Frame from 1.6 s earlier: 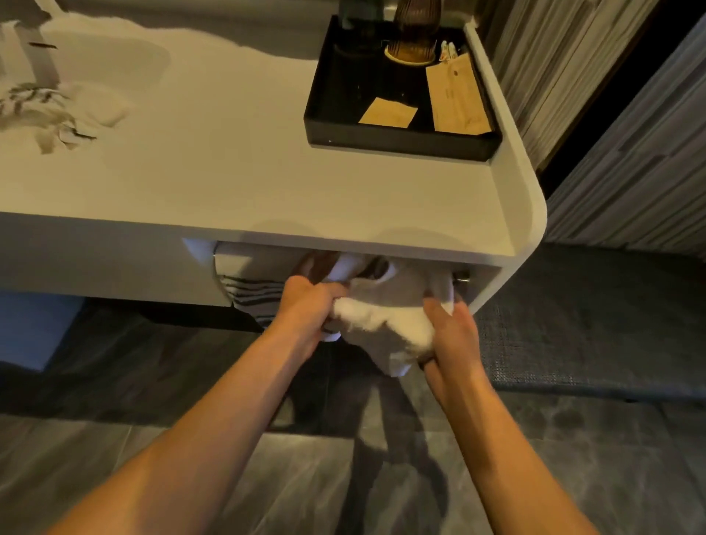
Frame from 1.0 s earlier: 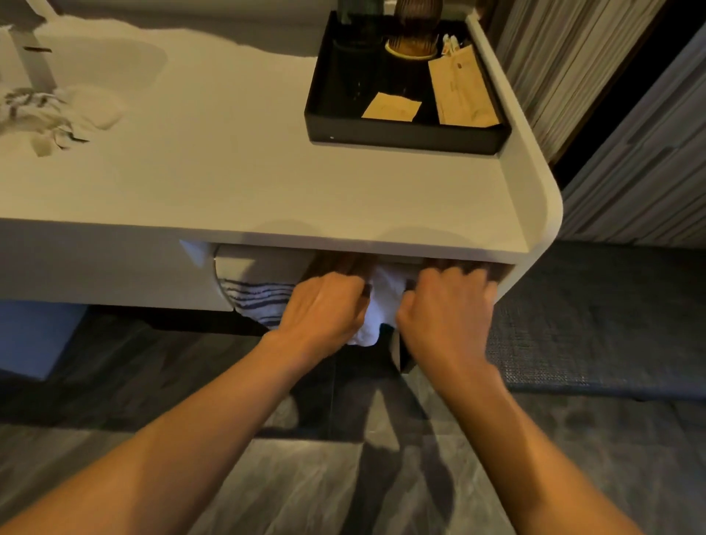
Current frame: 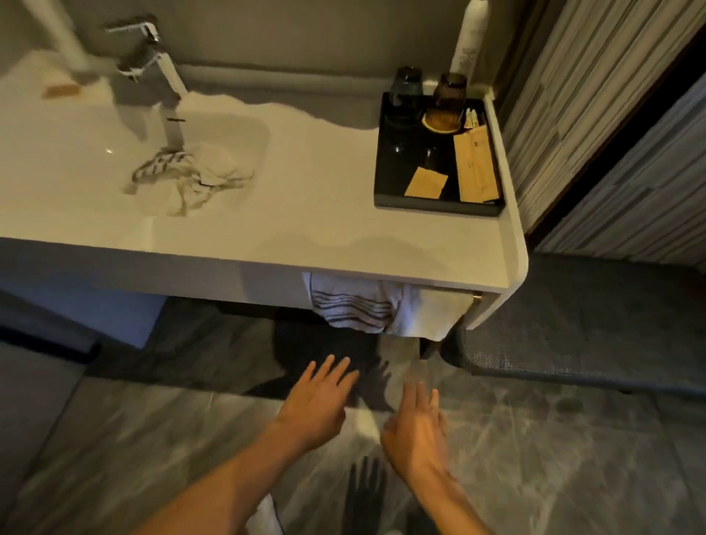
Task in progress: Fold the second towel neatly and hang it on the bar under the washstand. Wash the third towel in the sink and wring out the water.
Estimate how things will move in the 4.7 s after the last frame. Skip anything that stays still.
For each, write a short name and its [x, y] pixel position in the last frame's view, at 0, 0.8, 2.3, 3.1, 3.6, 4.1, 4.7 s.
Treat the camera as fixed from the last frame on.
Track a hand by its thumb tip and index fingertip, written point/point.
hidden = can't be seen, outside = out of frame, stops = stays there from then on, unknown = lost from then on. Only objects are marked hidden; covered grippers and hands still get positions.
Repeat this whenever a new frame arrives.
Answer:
white striped towel: [171, 180] [171, 180] [41, 33] [147, 190] [129, 132] [84, 62] [76, 39]
left hand: [340, 405]/[353, 365] [41, 119]/[68, 111] outside/[6, 2] [91, 179]/[110, 177] [136, 119]/[151, 139] [69, 62]/[81, 49] [49, 87]/[76, 121]
right hand: [390, 426]/[403, 385] [106, 93]/[124, 87] outside [197, 176]/[214, 158] [100, 73]/[112, 68] outside outside

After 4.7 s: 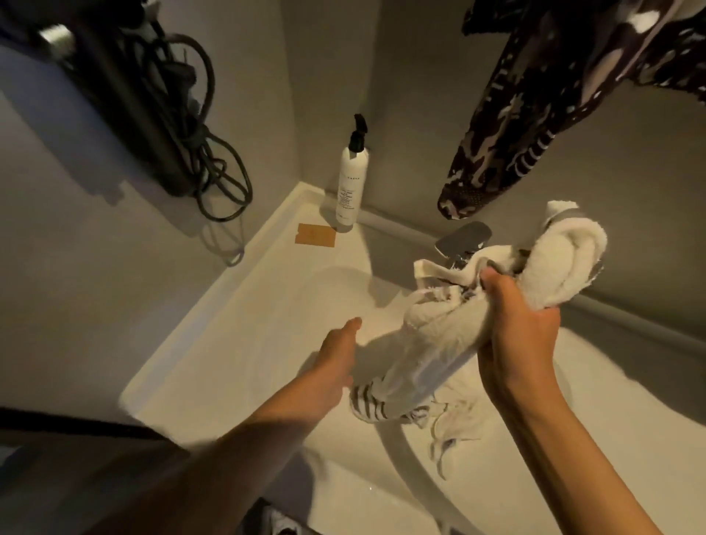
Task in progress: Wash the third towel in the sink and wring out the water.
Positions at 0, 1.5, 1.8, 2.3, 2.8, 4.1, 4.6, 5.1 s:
white striped towel: [463, 320] [425, 376] [439, 356] [399, 354] [419, 375] [389, 378] [410, 383] [433, 373]
left hand: [370, 318]/[366, 340] [439, 310]/[454, 307] [429, 274]/[459, 276] [405, 310]/[408, 316] [418, 314]/[425, 313] [407, 343]/[384, 334] unknown
right hand: [481, 269]/[493, 257] [439, 383]/[400, 380] unknown

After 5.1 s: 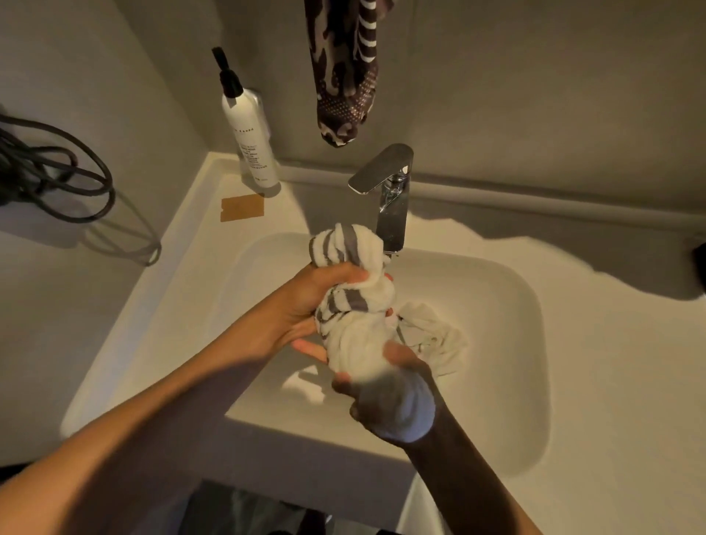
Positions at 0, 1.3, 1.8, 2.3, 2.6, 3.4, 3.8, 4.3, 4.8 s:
white striped towel: [362, 325] [345, 327] [324, 318] [334, 356] [344, 349] [391, 316] [506, 395] hidden hidden
left hand: [366, 279]/[381, 272] [336, 261]/[340, 263] [339, 274]/[338, 272] [341, 320]/[334, 320] [351, 315]/[346, 318] [399, 226]/[392, 274] unknown
right hand: [369, 335]/[329, 330] [388, 363]/[354, 367] [315, 370]/[320, 355] [330, 405]/[349, 363] [342, 398]/[359, 358] [418, 393]/[419, 292] [621, 309]/[688, 304] unknown

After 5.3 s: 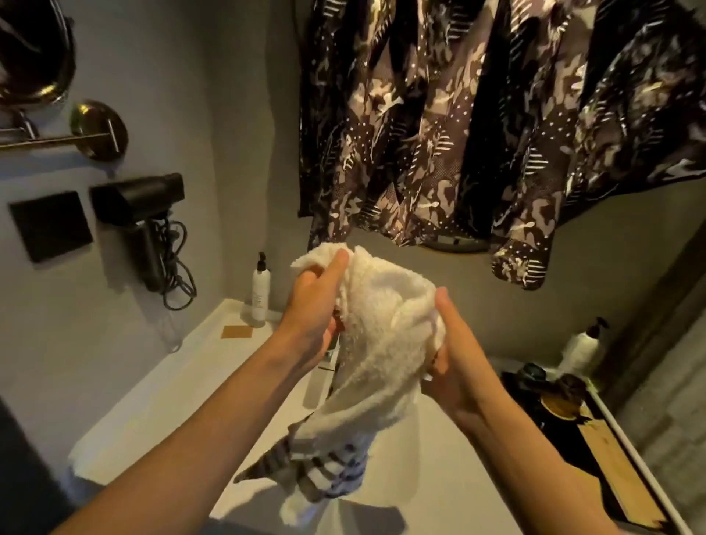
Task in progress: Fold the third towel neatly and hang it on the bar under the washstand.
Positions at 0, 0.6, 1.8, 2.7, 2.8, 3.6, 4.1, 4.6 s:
white striped towel: [370, 359] [418, 344] [595, 440] [639, 488] [674, 516] outside outside outside
left hand: [350, 251]/[362, 261] [329, 251]/[325, 262] [444, 251]/[430, 273] [598, 359]/[602, 339] [653, 361]/[649, 344] [596, 495]/[617, 508] outside outside
right hand: [426, 293]/[407, 306] [553, 257]/[539, 267] outside/[698, 342] [671, 369]/[654, 350] [642, 446]/[597, 397] outside/[685, 527] outside outside

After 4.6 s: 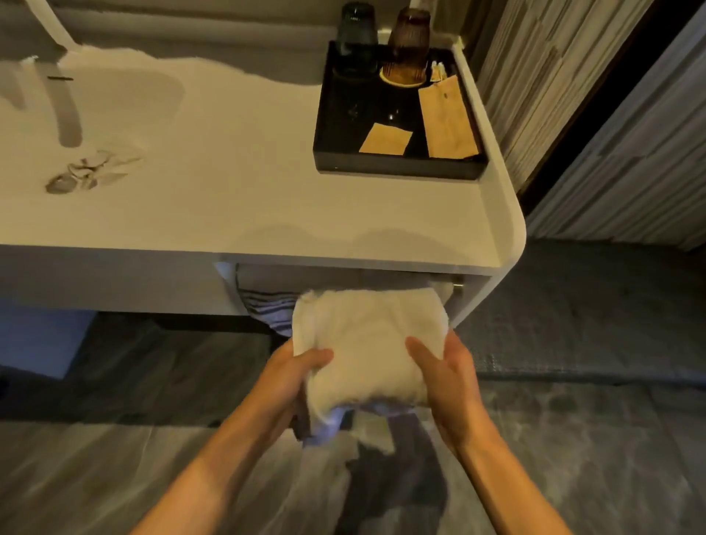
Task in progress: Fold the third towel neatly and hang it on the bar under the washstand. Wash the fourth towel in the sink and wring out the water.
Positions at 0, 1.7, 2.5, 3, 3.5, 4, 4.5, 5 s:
white striped towel: [367, 353] [278, 271] hidden hidden hidden hidden hidden hidden
small white striped towel: [105, 169] [105, 169] [92, 166] outside outside outside outside outside
left hand: [336, 356]/[330, 337] outside outside outside outside outside outside outside
right hand: [410, 341]/[414, 320] outside/[39, 330] [74, 169]/[92, 137] outside outside unknown

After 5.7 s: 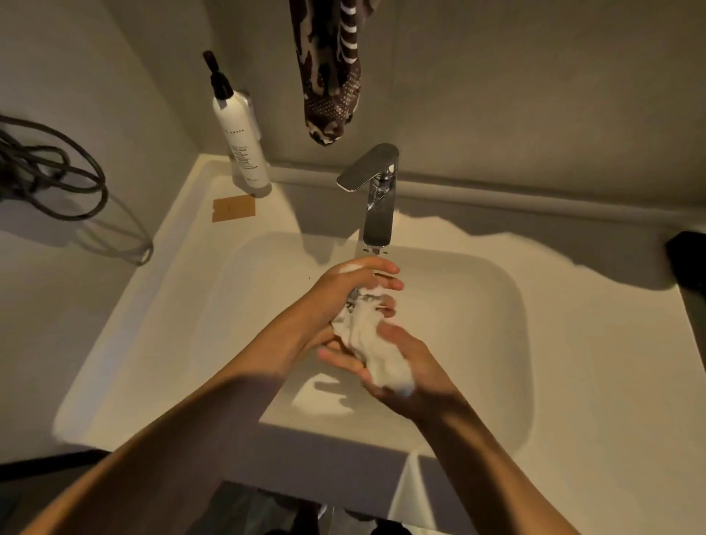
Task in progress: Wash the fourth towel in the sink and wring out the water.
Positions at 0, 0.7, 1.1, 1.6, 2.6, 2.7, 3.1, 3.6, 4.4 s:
small white striped towel: [370, 336] [352, 340] [388, 295] [389, 313] [393, 286] [414, 231] [310, 358] [445, 352] [350, 358]
left hand: [381, 287]/[398, 279] [355, 310]/[362, 311] [369, 286]/[381, 305] [358, 77]/[355, 139] outside/[231, 29] [190, 80]/[245, 101] outside [141, 165]/[234, 188] [144, 239]/[186, 240]
right hand: [369, 315]/[336, 314] [347, 364]/[359, 337] [363, 309]/[369, 304] [442, 335]/[446, 284] outside/[468, 133] unknown

